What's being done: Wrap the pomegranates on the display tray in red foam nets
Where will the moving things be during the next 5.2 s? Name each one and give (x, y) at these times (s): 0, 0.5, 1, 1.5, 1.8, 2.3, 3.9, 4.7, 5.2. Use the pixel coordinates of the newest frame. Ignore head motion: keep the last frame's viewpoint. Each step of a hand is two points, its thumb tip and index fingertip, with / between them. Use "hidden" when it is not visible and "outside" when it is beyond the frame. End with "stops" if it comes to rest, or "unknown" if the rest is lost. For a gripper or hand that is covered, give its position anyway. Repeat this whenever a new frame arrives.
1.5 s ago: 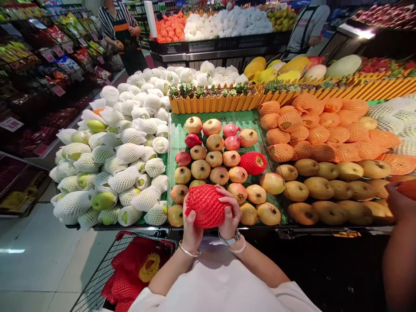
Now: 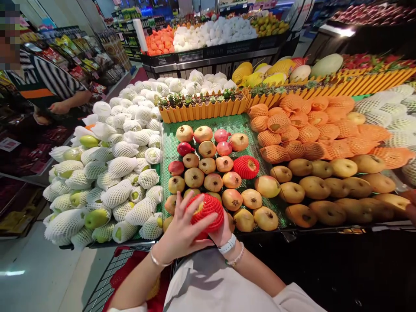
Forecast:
pomegranate in red foam net: (205, 214) (200, 196) (173, 192) (183, 200) (176, 200) (164, 147) (175, 150) (171, 156) (171, 156)
left hand: (210, 238)/(219, 218) (195, 208)/(202, 195) (165, 210)/(163, 186) (183, 220)/(168, 187) (174, 217)/(161, 188) (168, 157)/(160, 139) (175, 159)/(175, 141) (129, 302)/(134, 297) (133, 275)/(128, 278)

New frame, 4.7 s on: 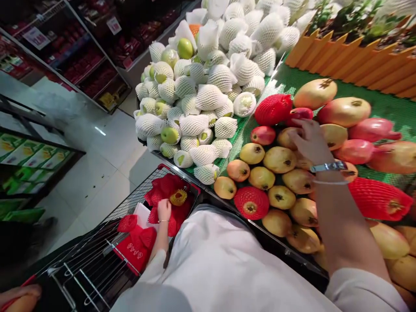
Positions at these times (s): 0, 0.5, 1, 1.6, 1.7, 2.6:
red foam net: hidden hidden hidden (242, 183) (237, 185) (246, 197)
left hand: (163, 199)/(167, 199) (168, 185)/(164, 184) unknown
right hand: (287, 132)/(292, 120) (282, 161)/(280, 147) (279, 207)/(272, 193) (269, 223)/(267, 211) (264, 214)/(258, 201) (269, 218)/(255, 217)

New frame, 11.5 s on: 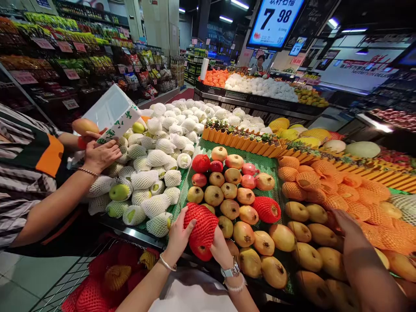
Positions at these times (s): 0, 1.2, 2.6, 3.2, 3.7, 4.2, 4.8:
red foam net: (201, 226) (211, 221) (189, 221) (192, 213) (187, 212) stops
orange-yellow pomegranate: (200, 224) (210, 221) (189, 222) (192, 213) (187, 212) stops
left hand: (194, 217)/(190, 207) (199, 222)/(203, 217) (188, 244)/(183, 204) (191, 231)/(189, 201) (183, 221)/(184, 202) (173, 219)/(176, 206) (114, 274)/(109, 275)
right hand: (202, 232)/(199, 217) (216, 235)/(208, 218) (187, 238)/(186, 208) (185, 226)/(193, 202) (187, 223)/(185, 204) (195, 219)/(186, 203) (196, 222)/(187, 204)

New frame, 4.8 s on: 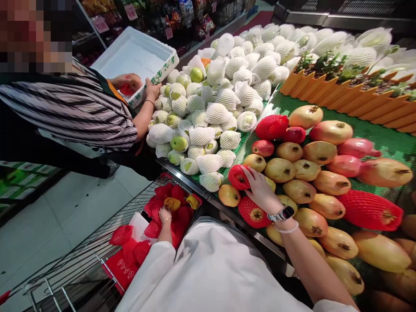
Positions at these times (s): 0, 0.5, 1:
left hand: (171, 201)/(167, 200) (182, 190)/(179, 185) (185, 189)/(183, 185)
right hand: (248, 188)/(241, 169) (260, 192)/(246, 167) (144, 245)/(143, 225)

